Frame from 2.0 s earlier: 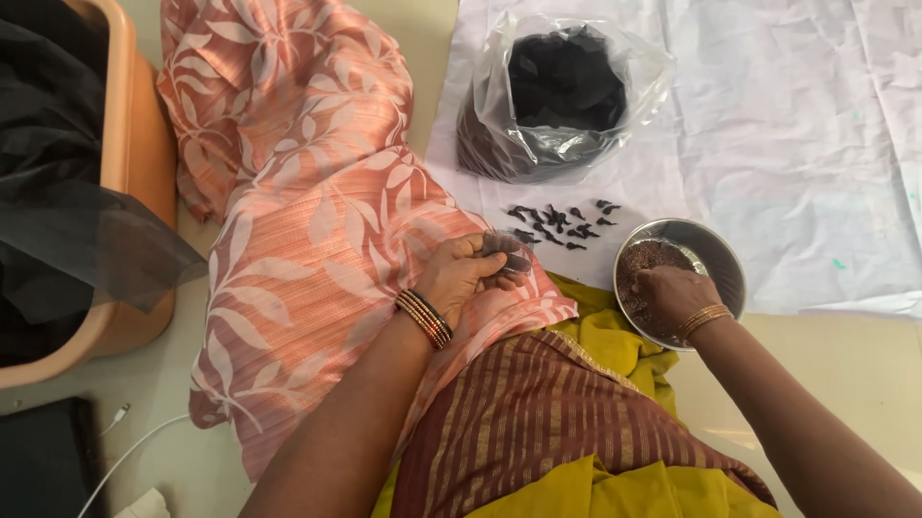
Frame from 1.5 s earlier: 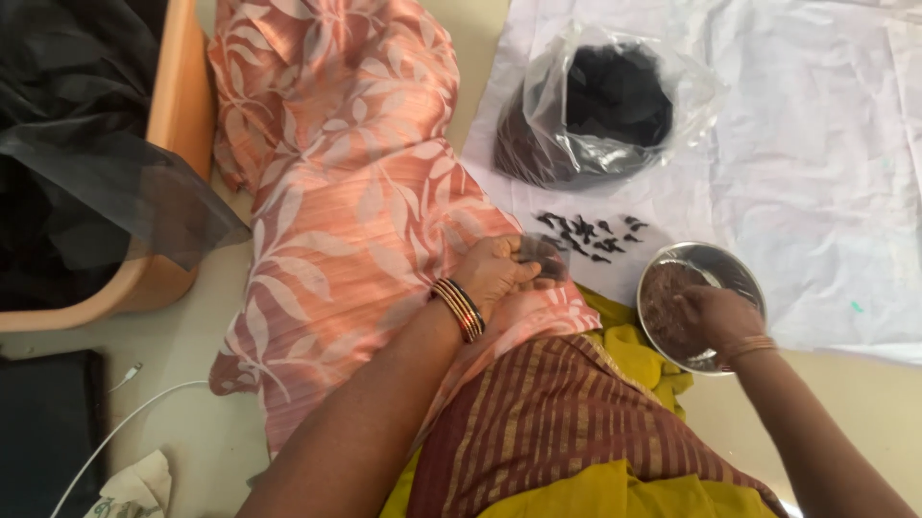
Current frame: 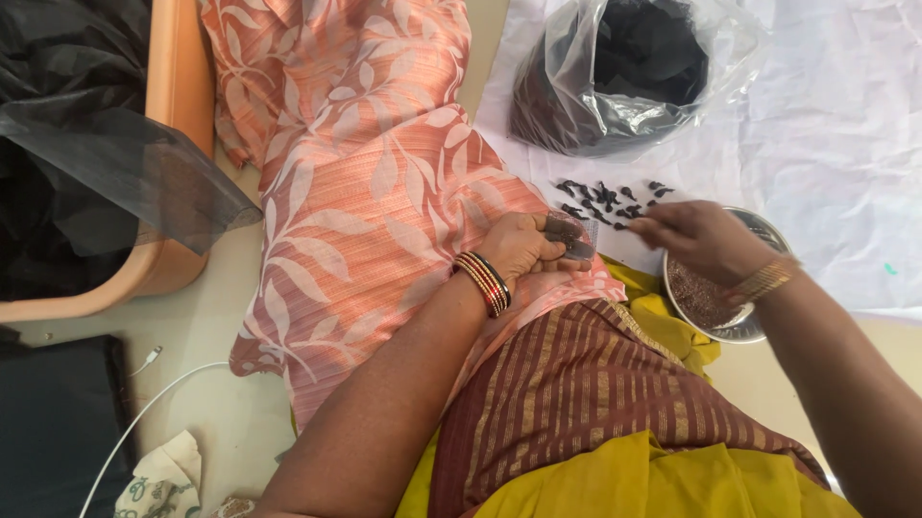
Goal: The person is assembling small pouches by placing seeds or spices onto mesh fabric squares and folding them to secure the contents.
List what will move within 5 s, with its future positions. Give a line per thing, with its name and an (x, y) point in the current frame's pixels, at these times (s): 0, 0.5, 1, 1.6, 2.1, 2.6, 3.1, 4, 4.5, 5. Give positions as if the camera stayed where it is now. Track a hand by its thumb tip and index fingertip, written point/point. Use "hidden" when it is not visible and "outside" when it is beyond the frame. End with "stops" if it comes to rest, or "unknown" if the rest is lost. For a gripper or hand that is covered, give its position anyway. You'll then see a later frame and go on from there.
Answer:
left hand: (562, 245)/(577, 233) (563, 242)/(576, 233) (565, 237)/(576, 235) (566, 245)/(580, 240) (567, 249)/(580, 243) (556, 238)/(566, 239) (560, 234)/(560, 236) stops
right hand: (639, 229)/(638, 236) (713, 274)/(717, 267) (683, 259)/(678, 230) (606, 259)/(593, 241) (594, 256)/(590, 245) (587, 250)/(592, 236) (588, 253)/(593, 242) (589, 258)/(592, 241) (588, 257)/(588, 238) (585, 259)/(588, 246)

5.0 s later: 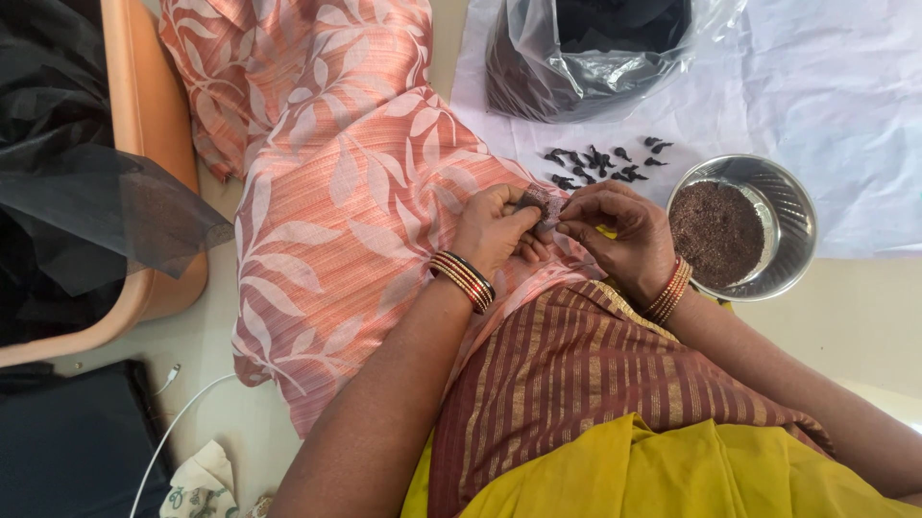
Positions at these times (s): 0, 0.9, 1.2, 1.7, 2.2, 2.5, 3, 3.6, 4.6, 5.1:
left hand: (536, 207)/(541, 206) (543, 209)/(545, 208) (543, 211)/(542, 207) (539, 210)/(550, 211) (529, 215)/(538, 217) (536, 210)/(545, 213) (535, 210)/(545, 210) (536, 216)/(550, 213) (540, 216)/(552, 212) (544, 222)/(557, 219)
right hand: (565, 232)/(566, 217) (579, 211)/(582, 198) (556, 225)/(571, 198) (573, 219)/(575, 205) (672, 197)/(680, 194) (683, 243)/(700, 219) (700, 222)/(714, 222) (554, 221)/(567, 215) (636, 229)/(630, 199) (586, 226)/(577, 213)

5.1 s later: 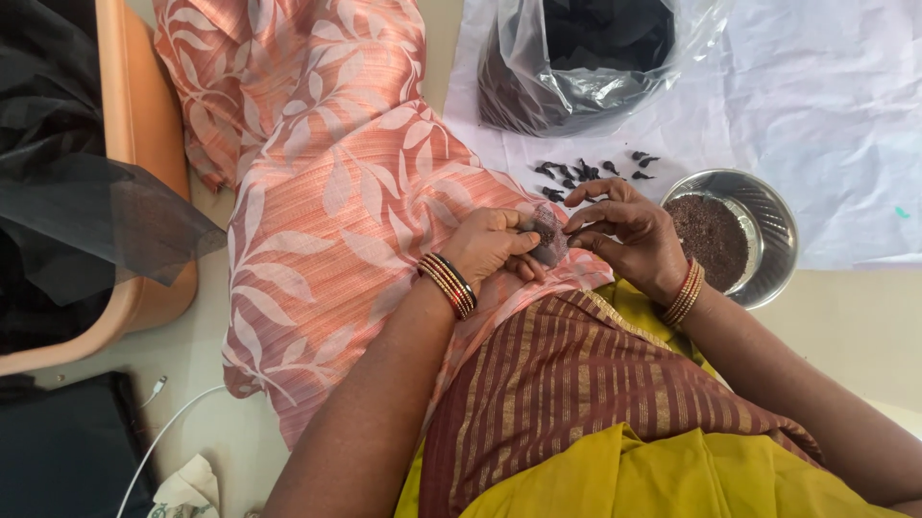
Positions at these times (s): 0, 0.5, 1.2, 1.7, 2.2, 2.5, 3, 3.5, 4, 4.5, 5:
small black mesh pouch: (546, 235) (544, 242) (546, 245) (548, 248) (564, 224) (564, 224) (559, 236) (565, 235) (568, 232) (569, 243) (566, 240)
left hand: (537, 236)/(550, 233) (543, 240)/(552, 237) (545, 243)/(553, 240) (546, 237)/(531, 222) (545, 242)/(546, 213) (553, 238)/(552, 209) (553, 227)/(551, 218) (556, 249)/(558, 226) (562, 233)/(559, 225) (560, 242)/(563, 235) (554, 232)/(541, 215)
right hand: (577, 241)/(568, 227) (569, 246)/(560, 237) (575, 248)/(564, 236) (571, 246)/(566, 235) (583, 228)/(587, 219) (580, 231)/(582, 220) (577, 241)/(573, 227) (575, 237)/(578, 225) (583, 235)/(577, 223) (585, 242)/(566, 208) (580, 234)/(574, 222)

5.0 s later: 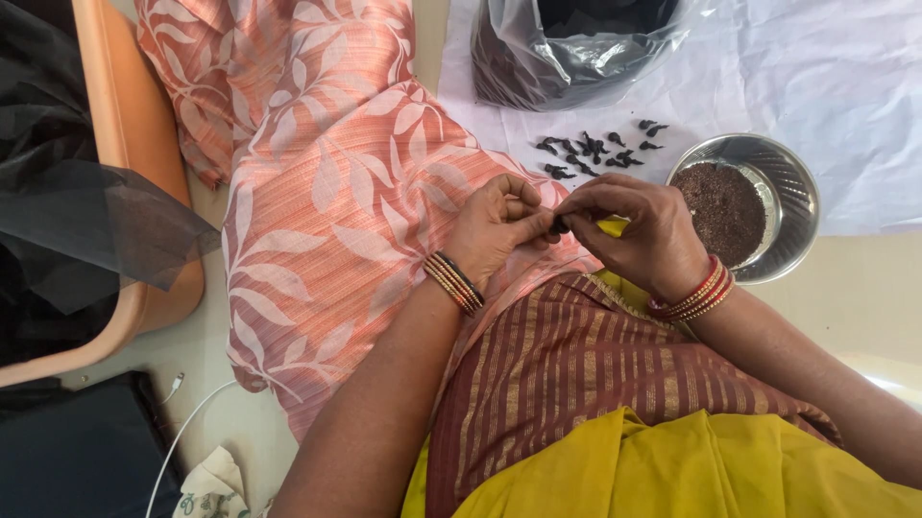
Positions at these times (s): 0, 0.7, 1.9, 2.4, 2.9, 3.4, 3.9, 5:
small black mesh pouch: (560, 224) (560, 232) hidden (561, 240) (568, 241) (574, 241) (559, 239) hidden
left hand: (549, 216)/(535, 199) (546, 226)/(535, 208) (591, 271)/(608, 249) (551, 237)/(533, 206) (560, 249)/(537, 215) (571, 243)/(568, 225) (549, 241)/(530, 209) (568, 218)/(572, 212)
right hand: (573, 219)/(566, 207) (584, 240)/(543, 211) (603, 242)/(625, 255) (607, 244)/(558, 218) (588, 264)/(588, 252) (587, 233)/(612, 250) (605, 263)/(563, 229) (607, 236)/(576, 205)

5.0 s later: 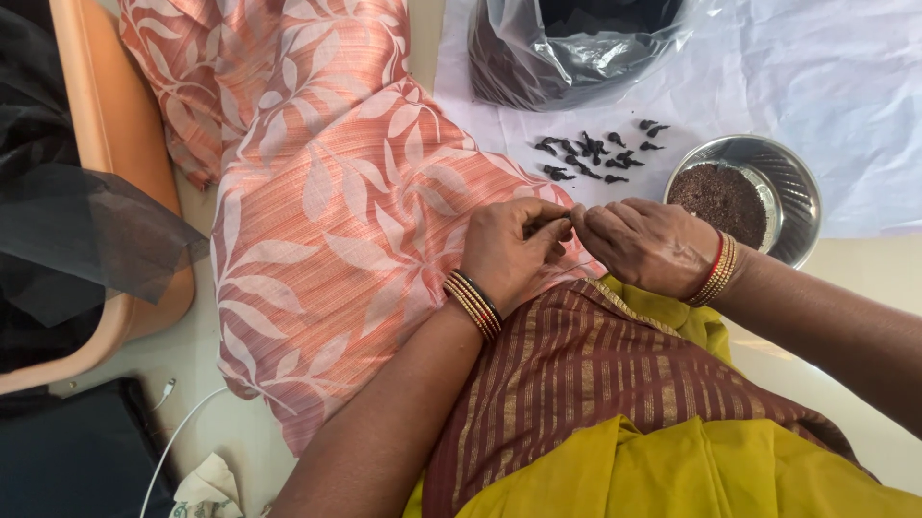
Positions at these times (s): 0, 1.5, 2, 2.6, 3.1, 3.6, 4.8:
small black mesh pouch: hidden (568, 212) (568, 216) (559, 227) (571, 227) (584, 227) hidden
left hand: (567, 220)/(571, 214) (552, 211)/(562, 217) (552, 213)/(560, 222) (553, 226)/(560, 235) (581, 236)/(570, 231) (576, 234)/(579, 233) (575, 258)/(584, 240)
right hand: (606, 238)/(575, 207) (589, 207)/(581, 175) (612, 184)/(602, 180) (600, 241)/(566, 220) (587, 225)/(606, 248) (613, 201)/(606, 240) (600, 237)/(624, 244)

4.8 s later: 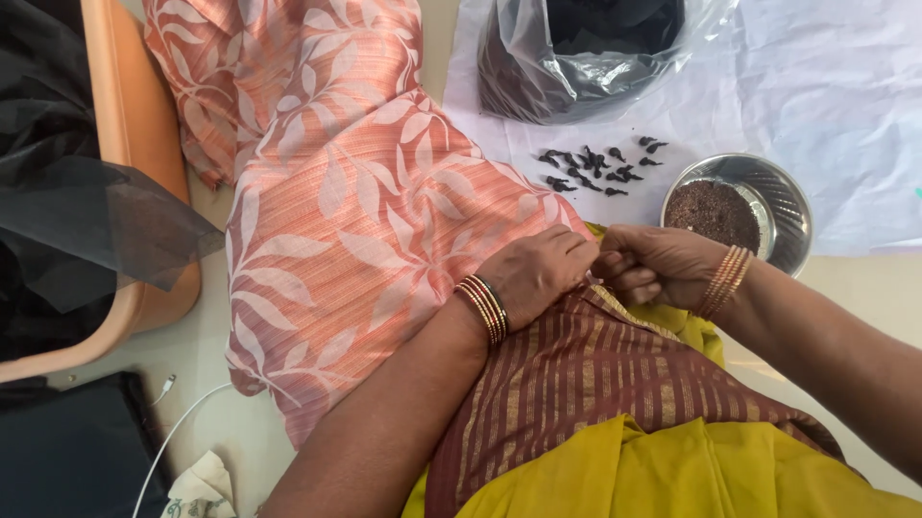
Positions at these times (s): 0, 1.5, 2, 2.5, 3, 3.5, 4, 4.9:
small black mesh pouch: hidden hidden (581, 219) (573, 245) hidden hidden hidden hidden
left hand: (580, 267)/(589, 250) (566, 238)/(568, 240) (536, 194)/(568, 229) (564, 234)/(567, 267) (561, 234)/(566, 226) (573, 244)/(578, 229) (557, 222)/(563, 226) (565, 231)/(567, 227)
right hand: (603, 249)/(627, 256) (580, 260)/(589, 246) (607, 233)/(608, 233) (599, 253)/(588, 243) (585, 231)/(591, 253) (593, 226)/(604, 246) (593, 246)/(580, 201) (584, 223)/(598, 241)

